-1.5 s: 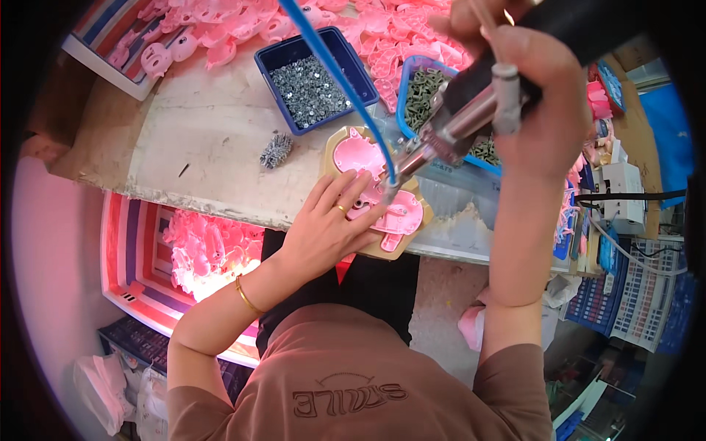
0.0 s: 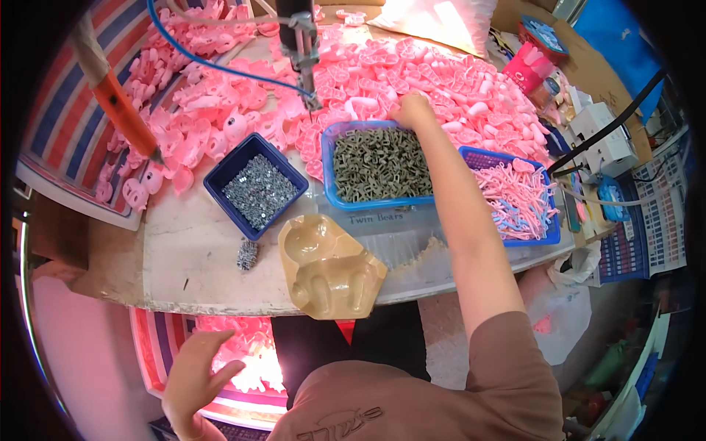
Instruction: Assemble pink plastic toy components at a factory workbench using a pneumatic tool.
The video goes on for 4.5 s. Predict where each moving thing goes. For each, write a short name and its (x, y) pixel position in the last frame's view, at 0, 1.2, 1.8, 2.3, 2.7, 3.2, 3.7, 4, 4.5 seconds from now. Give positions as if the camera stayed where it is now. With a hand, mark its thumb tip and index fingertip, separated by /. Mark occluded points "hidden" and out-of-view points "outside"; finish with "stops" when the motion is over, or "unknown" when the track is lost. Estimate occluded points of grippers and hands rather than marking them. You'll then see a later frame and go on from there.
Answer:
pink toy body shell: hidden hidden hidden hidden (160, 171) (336, 254) (336, 262) (335, 262) (330, 262)
pink toy leg piece: hidden (379, 86) (320, 289) (319, 295) (322, 303) stops
left hand: (238, 368)/(227, 336) (350, 323)/(358, 303) (326, 333)/(330, 320) (173, 165)/(170, 144) (168, 196)/(163, 191) (352, 301)/(359, 285) (335, 298)/(322, 258) stops
right hand: (388, 112)/(400, 106) (381, 87)/(376, 95) (323, 283)/(319, 271) (327, 283)/(319, 270) (334, 275)/(330, 268) (380, 246)/(374, 237) (373, 291)/(363, 256) (373, 296)/(360, 260) (377, 215)/(375, 195)

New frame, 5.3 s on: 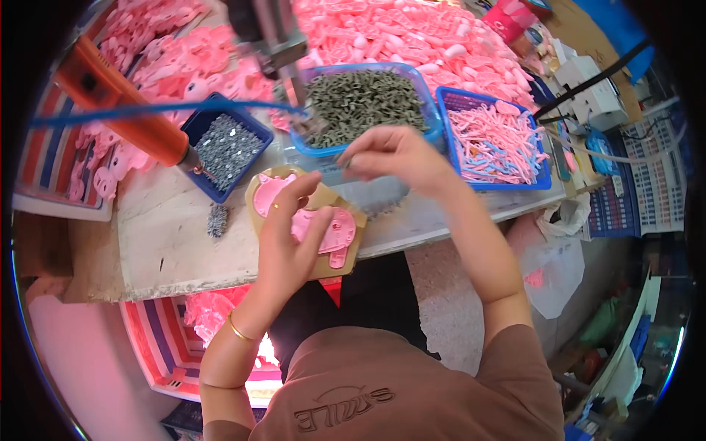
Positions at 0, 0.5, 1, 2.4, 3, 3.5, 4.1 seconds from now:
orange electric screwdriver: (119, 105) (119, 105) (119, 105) (119, 105) (119, 105) (119, 105) (140, 69)
small grey-green plastic connector: (345, 164) (344, 208) (337, 210) (298, 234) hidden hidden (295, 234)
thin pink plastic lever: hidden hidden (460, 122) (308, 237) (307, 230) (311, 227) (318, 229)
left hand: (330, 213)/(320, 183) (333, 207)/(336, 201) (324, 202)/(334, 199) (263, 211)/(269, 203) (304, 262)/(302, 238) (302, 262)/(301, 235) (278, 221)/(272, 209)
right hand: (358, 157)/(347, 153) (464, 122)/(460, 114) (460, 120)/(462, 114) (315, 239)/(309, 225) (319, 235)/(317, 226) (337, 228)/(340, 222) (128, 86)/(157, 4)

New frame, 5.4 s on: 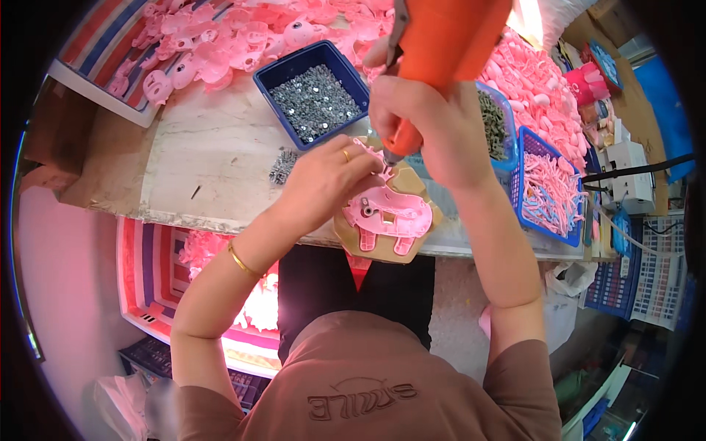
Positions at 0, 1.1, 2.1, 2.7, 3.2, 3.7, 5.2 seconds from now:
black pneumatic screwdriver with blue hose: (431, 36) (431, 36) (431, 36) (472, 67) (478, 85) (478, 98) outside
orange electric screwdriver: (441, 50) (486, 124) (413, 87) (399, 66) (384, 46) stops
left hand: (373, 180)/(372, 168) (396, 232)/(396, 214) (380, 231)/(384, 198) (383, 231)/(377, 179) (382, 235)/(376, 181) (385, 233)/(379, 181) (324, 283)/(340, 251)
right hand: (375, 82)/(366, 60) (433, 157)/(425, 137) (438, 125)/(426, 66) outside (424, 67)/(443, 2) (415, 88)/(428, 19) (546, 121)/(550, 115)

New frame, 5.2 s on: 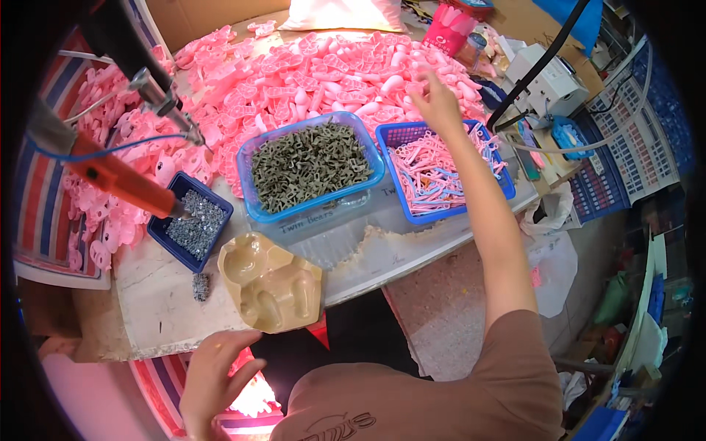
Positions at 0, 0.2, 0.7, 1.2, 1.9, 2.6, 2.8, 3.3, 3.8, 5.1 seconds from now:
pink toy body shell: hidden hidden hidden hidden hidden hidden hidden (188, 272) (277, 269) (288, 272)
pink toy leg piece: hidden (331, 198) (303, 279) (289, 295) (296, 289) (302, 310) stops
pink toy leg piece: hidden hidden hidden hidden (303, 172) (270, 309) (266, 312) (271, 318) stops
left hand: (255, 365)/(249, 338) (306, 302)/(305, 263) (309, 309)/(309, 290) (300, 323)/(298, 304) (311, 321)/(308, 298) (190, 302)/(182, 290) (138, 247)/(131, 237) (136, 305)/(138, 303) (263, 317)/(222, 274) (298, 304)/(279, 269)
right hand: (408, 98)/(410, 89) (331, 187)/(326, 177) (372, 110)/(364, 104) (375, 91)/(379, 84) (307, 179)/(306, 166) (271, 303)/(263, 291) (270, 305)/(261, 292) (242, 291)/(226, 270) (306, 293)/(280, 283) (314, 297)/(290, 266)

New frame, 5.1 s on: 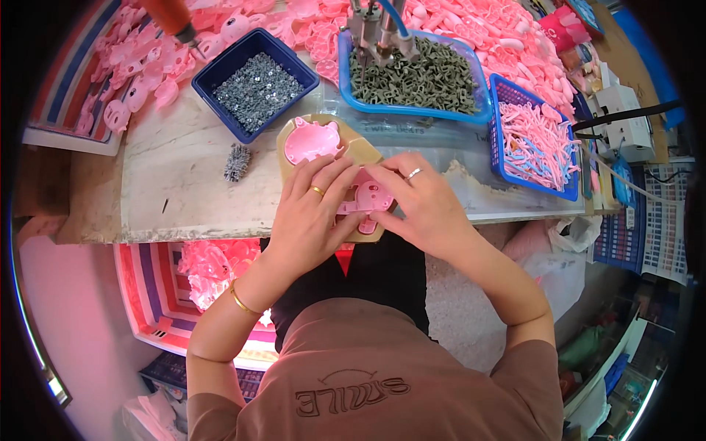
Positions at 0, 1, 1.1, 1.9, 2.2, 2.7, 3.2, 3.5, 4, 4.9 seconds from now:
pink toy body shell: (344, 176) (337, 178) (336, 177) (324, 173) (324, 173) (324, 173) (324, 173) (324, 173) (324, 173) (333, 175)
small grey-green plastic connector: hidden hidden (440, 88) (386, 157) (385, 162) (393, 171) (390, 176) (377, 186) (323, 187) hidden
thin light-blue plastic lever: hidden hidden hidden hidden hidden (404, 173) (401, 177) (389, 188) (335, 190) (342, 190)
left hand: (359, 214)/(357, 166) (354, 212)/(355, 166) (364, 201)/(362, 153) (376, 165)/(385, 157) (367, 150)/(376, 154) (384, 155)/(392, 160) (382, 160)/(391, 164) (371, 169)/(384, 171) (281, 160)/(287, 152) (316, 217)/(325, 192)
right hand: (379, 211)/(371, 167) (449, 79)/(445, 71) (440, 95)/(435, 82) (527, 148)/(531, 145) (525, 146)/(526, 144) (419, 186)/(418, 177) (415, 187)/(419, 180) (396, 200)/(394, 182) (336, 198)/(334, 183) (360, 196)/(363, 185)

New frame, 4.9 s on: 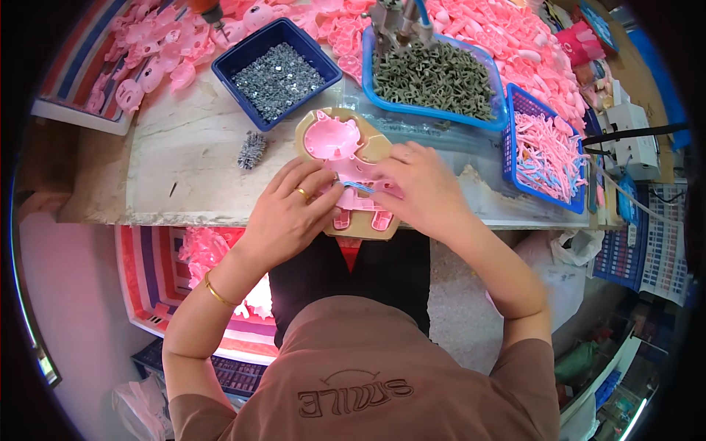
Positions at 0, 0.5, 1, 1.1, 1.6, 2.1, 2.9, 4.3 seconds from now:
orange electric screwdriver: (205, 8) (205, 8) (205, 8) outside outside outside (384, 44) (455, 84)
pink toy body shell: (347, 171) (349, 170) (353, 171) (353, 171) (353, 171) (353, 171) (362, 185) (365, 171)
left hand: (329, 212)/(340, 187) (330, 210)/(339, 188) (296, 144)/(296, 133) (277, 111)/(270, 110) (277, 101)/(278, 103) (335, 140)/(328, 133) (349, 195)/(340, 163) (360, 211)/(368, 182)
right hand: (375, 194)/(378, 182) (386, 188)/(393, 188) (272, 38)/outside unknown

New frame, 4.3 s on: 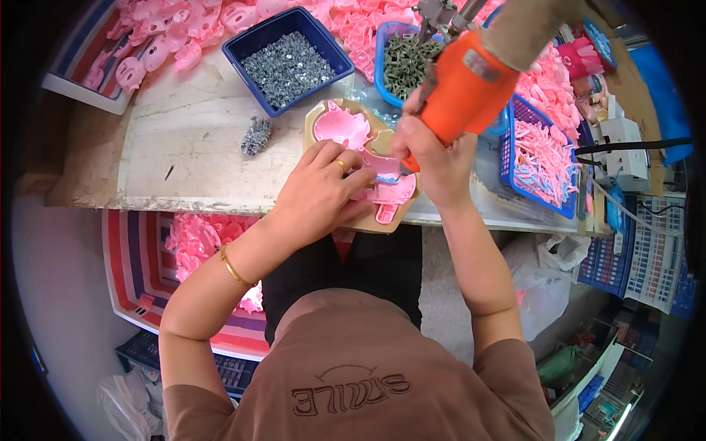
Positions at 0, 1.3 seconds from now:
black pneumatic screwdriver with blue hose: (443, 18) (468, 40)
right hand: (406, 116)/(407, 107) outside

